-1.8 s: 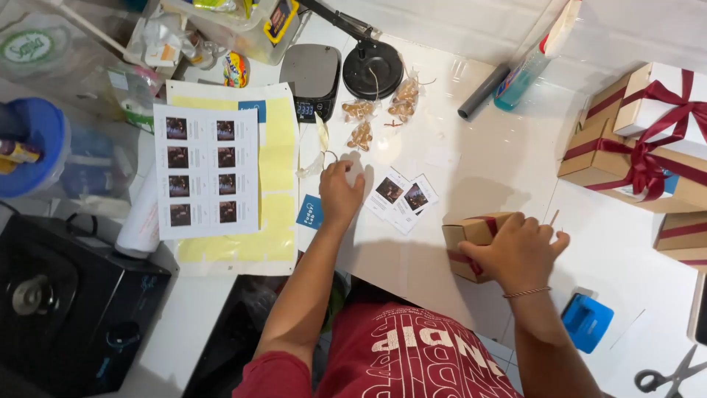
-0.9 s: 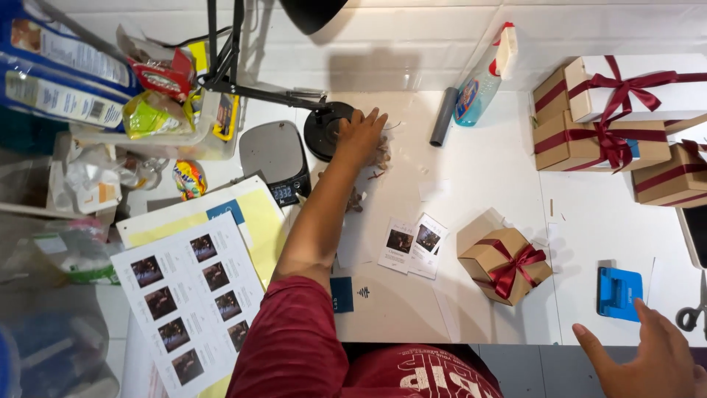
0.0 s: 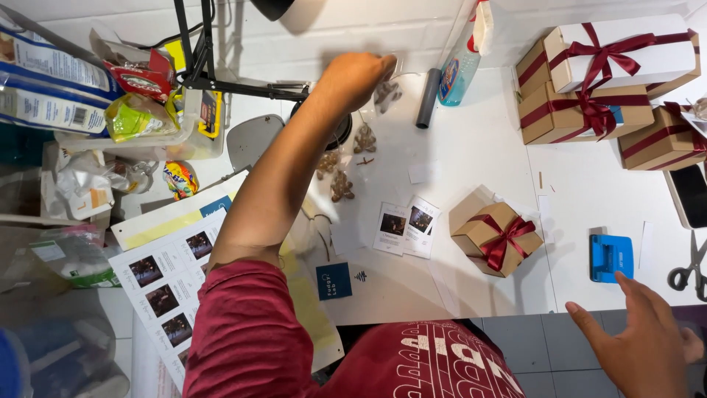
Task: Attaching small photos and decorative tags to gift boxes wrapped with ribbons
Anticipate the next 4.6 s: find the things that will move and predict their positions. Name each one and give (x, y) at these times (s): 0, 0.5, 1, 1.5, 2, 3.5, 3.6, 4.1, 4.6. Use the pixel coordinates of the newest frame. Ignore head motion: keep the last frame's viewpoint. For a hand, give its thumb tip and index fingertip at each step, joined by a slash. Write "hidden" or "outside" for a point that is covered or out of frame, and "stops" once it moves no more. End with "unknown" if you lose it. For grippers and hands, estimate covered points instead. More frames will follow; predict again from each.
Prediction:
cookie in clear bag with twine: (387, 93) (518, 225) (549, 250) (519, 238) (510, 236) (510, 236) (510, 236) (497, 231) hidden
white photo tag: (420, 222) (420, 222) (420, 222) (420, 222) (420, 222) (428, 216) (423, 220) (410, 236) (452, 246)
left hand: (362, 78)/(377, 76) (497, 187)/(499, 189) (496, 231)/(491, 213) (354, 262)/(351, 255) (346, 195)/(325, 180) (421, 228)/(413, 207) (418, 225)/(411, 207) (410, 238)/(404, 227) (447, 236)/(448, 232)
right hand: (570, 299)/(625, 275) (541, 281)/(556, 223) (550, 256)/(543, 239) (525, 256)/(539, 226) (609, 287)/(647, 263) (566, 261)/(582, 241) (564, 259)/(579, 239) (482, 229)/(477, 217) (463, 227)/(467, 226)

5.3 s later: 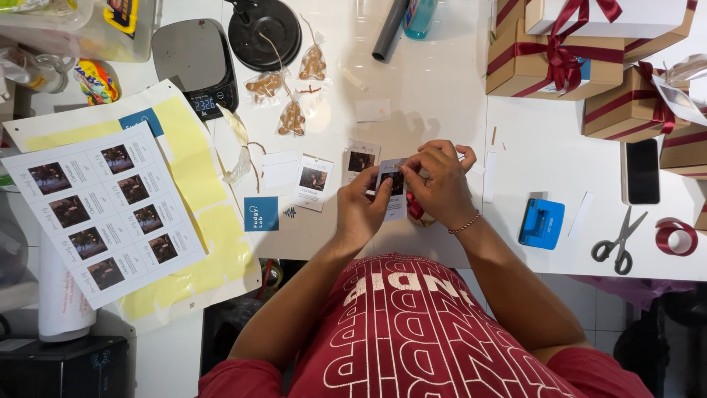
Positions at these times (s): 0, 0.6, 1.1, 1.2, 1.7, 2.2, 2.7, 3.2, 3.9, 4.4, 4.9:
cookie in clear bag with twine: hidden hidden (439, 184) (443, 190) (443, 177) (455, 178) (453, 195) (450, 197) (444, 195) (446, 195) (445, 202)
white photo tag: (392, 188) (401, 194) (412, 194) (412, 194) (424, 189) (422, 182) (449, 187) (442, 187) (434, 191) stops
left hand: (390, 178)/(391, 171) (389, 174)/(400, 170) (396, 168)/(399, 168) (394, 169)/(397, 171) (402, 159)/(405, 161) (411, 154)/(411, 157) (424, 175)/(425, 177) (414, 167)/(415, 168) (407, 171)/(408, 172) (411, 170)/(417, 167) (409, 169)/(420, 169)
right hand: (404, 165)/(408, 171) (402, 168)/(406, 170) (416, 178)/(442, 141) (425, 198)/(460, 158) (427, 191)/(443, 151) (443, 198)/(464, 142) (432, 209)/(468, 168) (431, 207)/(460, 181) (450, 173)/(447, 169) (436, 159)/(439, 154) (439, 160)/(437, 156)

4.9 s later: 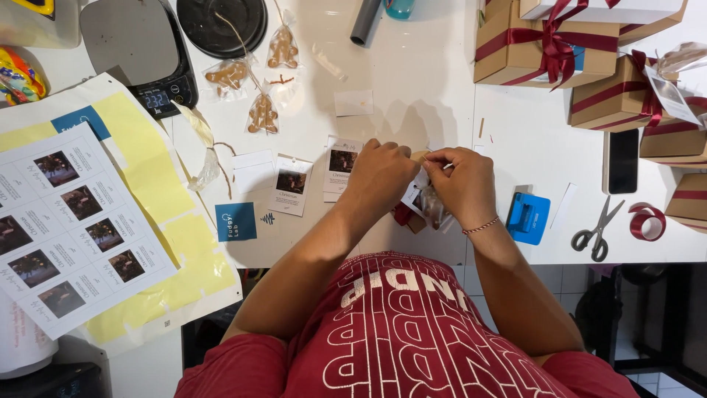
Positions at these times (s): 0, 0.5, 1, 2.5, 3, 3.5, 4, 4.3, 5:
cookie in clear bag with twine: (433, 206) (437, 206) (432, 204) (425, 212) (430, 212) (424, 202) (420, 205) stops
white photo tag: (421, 198) (421, 197) (414, 197) (405, 209) (410, 207) (417, 203) (411, 206) stops
left hand: (396, 174)/(408, 174) (405, 175)/(410, 171) (400, 170)/(405, 169) (381, 189)/(381, 189) (395, 202)/(395, 200) (380, 180)/(381, 175) (378, 164)/(362, 159) (377, 169)/(368, 167) (379, 172)/(366, 160)
right hand: (429, 165)/(426, 160) (428, 163)/(423, 165) (417, 166)/(416, 171) (388, 181)/(390, 181) (391, 178)/(391, 179) (388, 174)/(390, 173) (383, 176)/(388, 173) (386, 173)/(382, 171) (383, 174)/(379, 176)

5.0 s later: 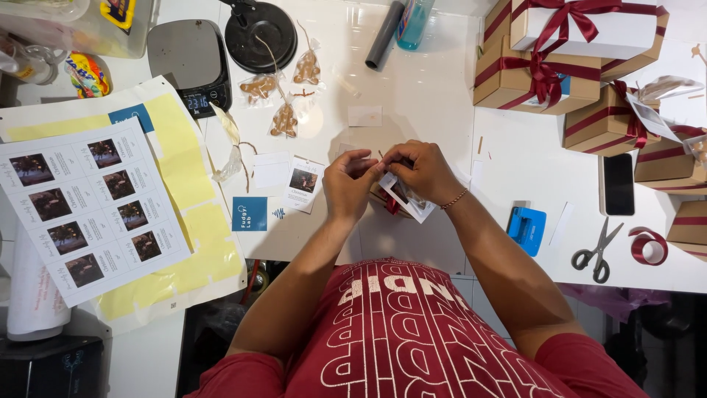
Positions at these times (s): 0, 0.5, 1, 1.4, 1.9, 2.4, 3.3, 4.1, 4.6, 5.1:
left hand: (384, 164)/(373, 154) (384, 165)/(385, 161) (381, 166)/(383, 169) (381, 166)/(381, 166) (379, 171)/(371, 158) (380, 170)/(371, 163) (379, 173)/(372, 165) (378, 173)/(374, 167) (378, 171)/(379, 167) (381, 171)/(382, 170)
right hand: (387, 166)/(384, 167) (390, 162)/(387, 160) (390, 169)/(391, 164) (389, 171)/(387, 165) (386, 169)/(383, 170) (385, 166)/(384, 161) (384, 173)/(385, 171) (385, 168)/(387, 169) (375, 166)/(385, 173) (380, 173)/(390, 183)

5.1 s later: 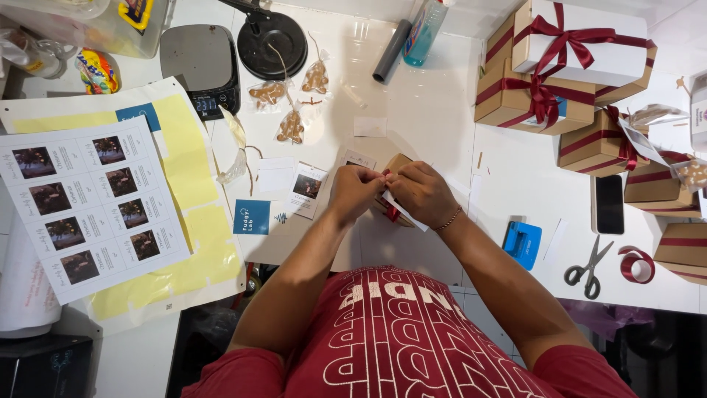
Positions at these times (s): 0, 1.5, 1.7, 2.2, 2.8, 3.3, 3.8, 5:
cookie in clear bag with twine: hidden (415, 195) (413, 193) (405, 198) (406, 203) (407, 203) (406, 203) (403, 208)
left hand: (387, 180)/(387, 179) (377, 193)/(381, 189) (374, 198)/(378, 188) (375, 178)/(377, 180) (389, 174)/(373, 162) (385, 169)/(370, 156) (387, 178)/(375, 160) (384, 176)/(375, 165)
right hand: (387, 181)/(396, 192) (400, 160)/(405, 167) (405, 158)/(408, 166) (392, 163)/(395, 165) (389, 167)/(383, 166) (387, 173)/(384, 171) stops

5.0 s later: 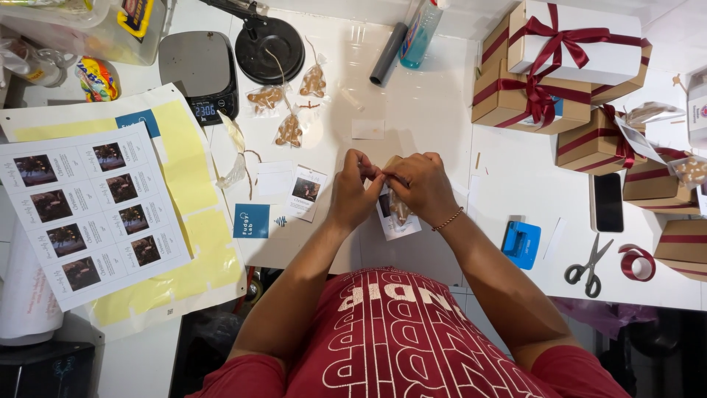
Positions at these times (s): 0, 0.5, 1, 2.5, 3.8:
small brown gift box with red ribbon: (397, 186) (397, 186) (397, 186) (397, 186) (493, 185)
left hand: (381, 178)/(372, 167) (382, 179)/(382, 174) (380, 184)/(378, 178) (385, 180)/(390, 185) (364, 222)/(371, 195)
right hand: (386, 179)/(384, 176) (392, 171)/(390, 182) (388, 183)/(388, 187) (386, 179)/(391, 184) (413, 239)/(440, 169)

